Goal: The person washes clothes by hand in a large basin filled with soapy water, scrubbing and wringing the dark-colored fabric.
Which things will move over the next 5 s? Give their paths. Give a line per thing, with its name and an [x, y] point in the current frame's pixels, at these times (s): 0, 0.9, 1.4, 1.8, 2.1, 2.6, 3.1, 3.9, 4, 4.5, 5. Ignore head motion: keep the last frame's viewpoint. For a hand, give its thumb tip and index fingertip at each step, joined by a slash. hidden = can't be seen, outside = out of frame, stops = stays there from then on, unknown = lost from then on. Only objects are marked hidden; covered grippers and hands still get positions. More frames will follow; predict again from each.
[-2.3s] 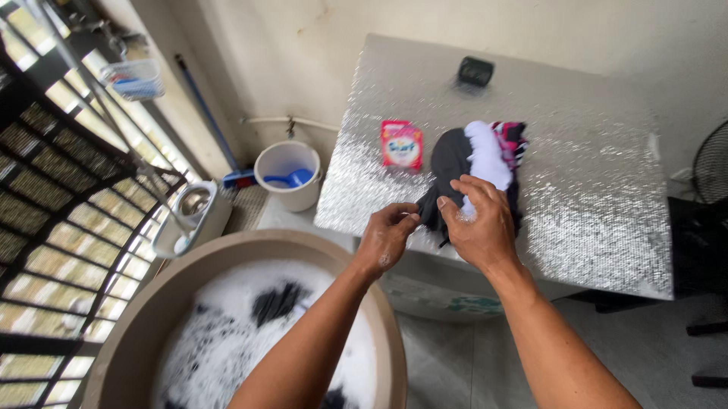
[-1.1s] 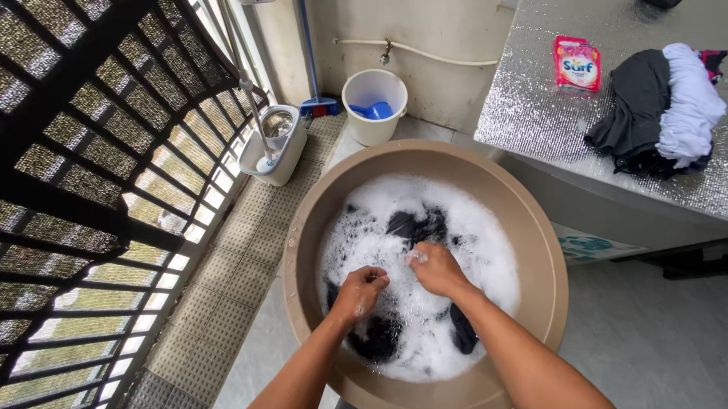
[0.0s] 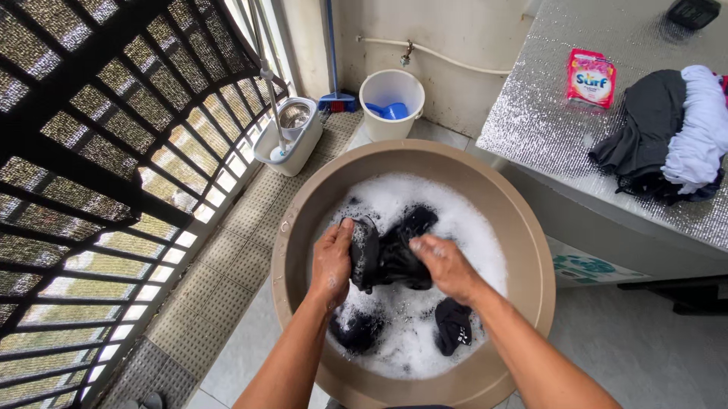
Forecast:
wet black garment: [392, 254] [391, 239] [373, 260] [357, 268] [376, 264] [372, 269] [362, 273] [364, 255] [364, 258] [359, 268] [346, 266]
left hand: [347, 222]/[360, 232] [374, 287]/[371, 283] [393, 291]/[394, 265] [356, 246]/[359, 258] [369, 283]/[361, 248] [360, 268]/[349, 260] [340, 266]/[339, 256] [364, 292]/[359, 258] [362, 283]/[362, 270] [359, 264]/[366, 271] [369, 243]/[389, 255]
right hand: [411, 241]/[410, 257] [388, 294]/[392, 277] [411, 228]/[403, 236] [406, 271]/[402, 247] [432, 251]/[422, 248] [403, 249]/[409, 240] [408, 261]/[414, 263] [379, 282]/[380, 262] [380, 279]/[381, 261] [391, 296]/[400, 279] [348, 276]/[355, 273]

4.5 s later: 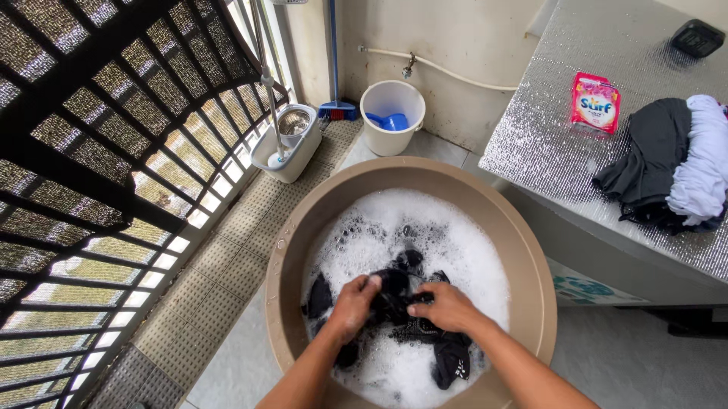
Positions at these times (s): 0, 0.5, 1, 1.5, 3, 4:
wet black garment: [395, 298] [395, 301] [416, 311] [411, 307] [411, 308] [394, 288]
left hand: [378, 279]/[384, 286] [392, 259]/[411, 272] [397, 269]/[415, 282] [401, 267]/[418, 287] [401, 259]/[409, 267] [395, 278]/[365, 284]
right hand: [411, 314]/[419, 294] [373, 297]/[380, 293] [401, 259]/[409, 266] [398, 281]/[400, 290] [379, 289]/[390, 300] [401, 293]/[399, 269]

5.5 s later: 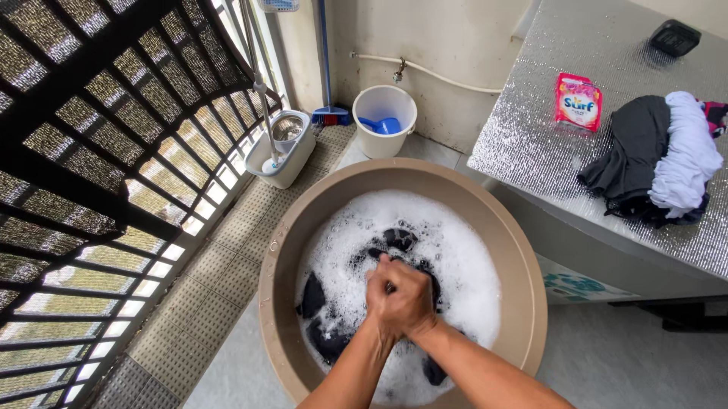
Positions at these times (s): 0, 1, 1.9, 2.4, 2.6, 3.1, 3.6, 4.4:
wet black garment: [404, 290] [413, 294] [434, 278] [410, 306] [405, 306] [393, 281] [392, 293] [406, 291]
left hand: [400, 265]/[407, 266] [397, 249]/[411, 250] [386, 277]/[390, 269] [391, 257]/[412, 270] [380, 246]/[399, 266] [371, 297]/[363, 276] [389, 299]/[362, 295] [394, 247]/[400, 255]
right hand: [377, 266]/[381, 276] [406, 254]/[407, 261] [460, 257]/[461, 254] [392, 249]/[399, 268] [385, 260]/[395, 277] [404, 297]/[395, 272] [402, 295]/[398, 275] [415, 262]/[411, 263]

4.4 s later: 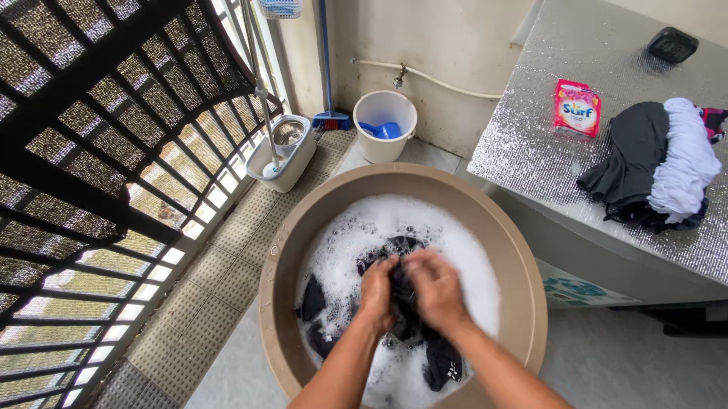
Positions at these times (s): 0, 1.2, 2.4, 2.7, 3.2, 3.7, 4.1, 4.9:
wet black garment: [404, 295] [402, 309] [398, 290] [411, 303] [404, 305] [395, 299] [390, 310] [397, 300]
left hand: [392, 251]/[398, 259] [396, 249]/[411, 266] [360, 251]/[382, 261] [392, 260]/[410, 275] [391, 253]/[406, 267] [370, 291]/[357, 277] [373, 301]/[360, 300] [386, 254]/[396, 261]
right hand: [413, 266]/[409, 267] [385, 277]/[390, 289] [420, 250]/[420, 244] [397, 249]/[404, 254] [376, 290]/[378, 294] [408, 263]/[412, 256] [397, 297]/[401, 277] [379, 277]/[384, 280]

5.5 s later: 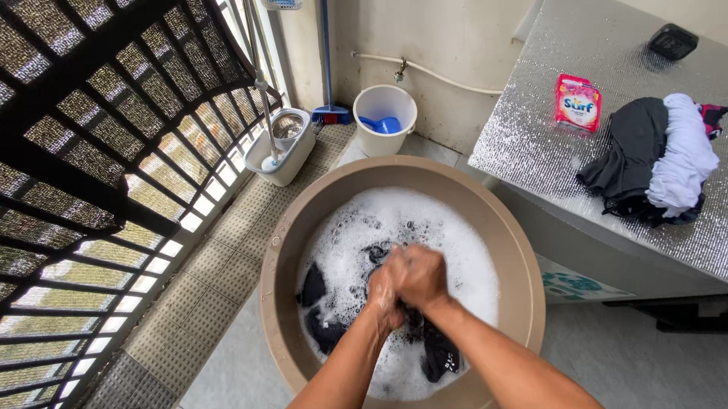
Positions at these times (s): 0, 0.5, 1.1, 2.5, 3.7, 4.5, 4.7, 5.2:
wet black garment: [409, 307] [415, 287] [412, 301] [431, 256] [391, 269] [391, 280] [403, 281] [393, 302]
left hand: [392, 251]/[407, 267] [383, 281]/[379, 266] [393, 253]/[410, 265] [384, 255]/[377, 230] [383, 287]/[377, 282] [360, 266]/[356, 267] [369, 245]/[362, 258] [368, 278]/[360, 281]
right hand: [396, 252]/[403, 268] [439, 255]/[457, 256] [397, 242]/[408, 258] [460, 242]/[454, 236] [406, 290]/[401, 275] [418, 290]/[422, 275] [426, 261]/[431, 263] [404, 277]/[397, 265]

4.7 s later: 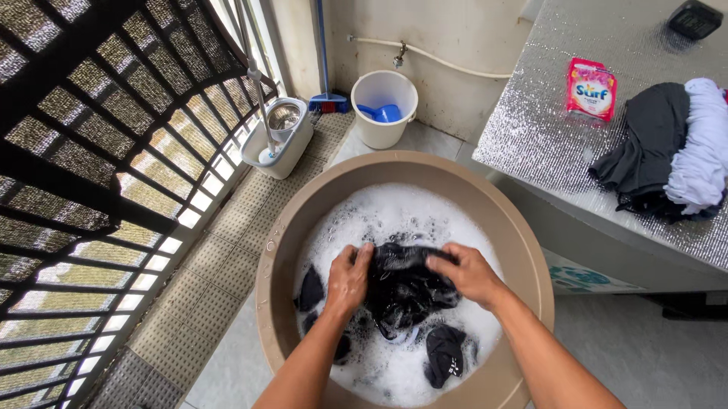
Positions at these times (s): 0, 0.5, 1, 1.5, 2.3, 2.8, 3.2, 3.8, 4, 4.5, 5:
wet black garment: [406, 286] [396, 304] [407, 288] [403, 296] [418, 291] [399, 300] [402, 302] [388, 285] [393, 295] [409, 301] [414, 329]
left hand: [370, 249]/[363, 261] [370, 280]/[362, 282] [381, 241]/[386, 252] [396, 243]/[412, 257] [388, 276]/[383, 259] [388, 240]/[395, 254] [390, 245]/[407, 260] [364, 242]/[349, 235] [383, 272]/[363, 243] [390, 302]/[388, 288] [398, 288]/[418, 301]
right hand: [431, 264]/[435, 266] [407, 278]/[400, 266] [420, 256]/[421, 248] [390, 272]/[398, 284] [436, 259]/[445, 256] [377, 296]/[388, 296] [378, 293]/[391, 311] [398, 315]/[407, 301] [422, 303]/[415, 288] [435, 302]/[430, 284] [395, 271]/[399, 274]

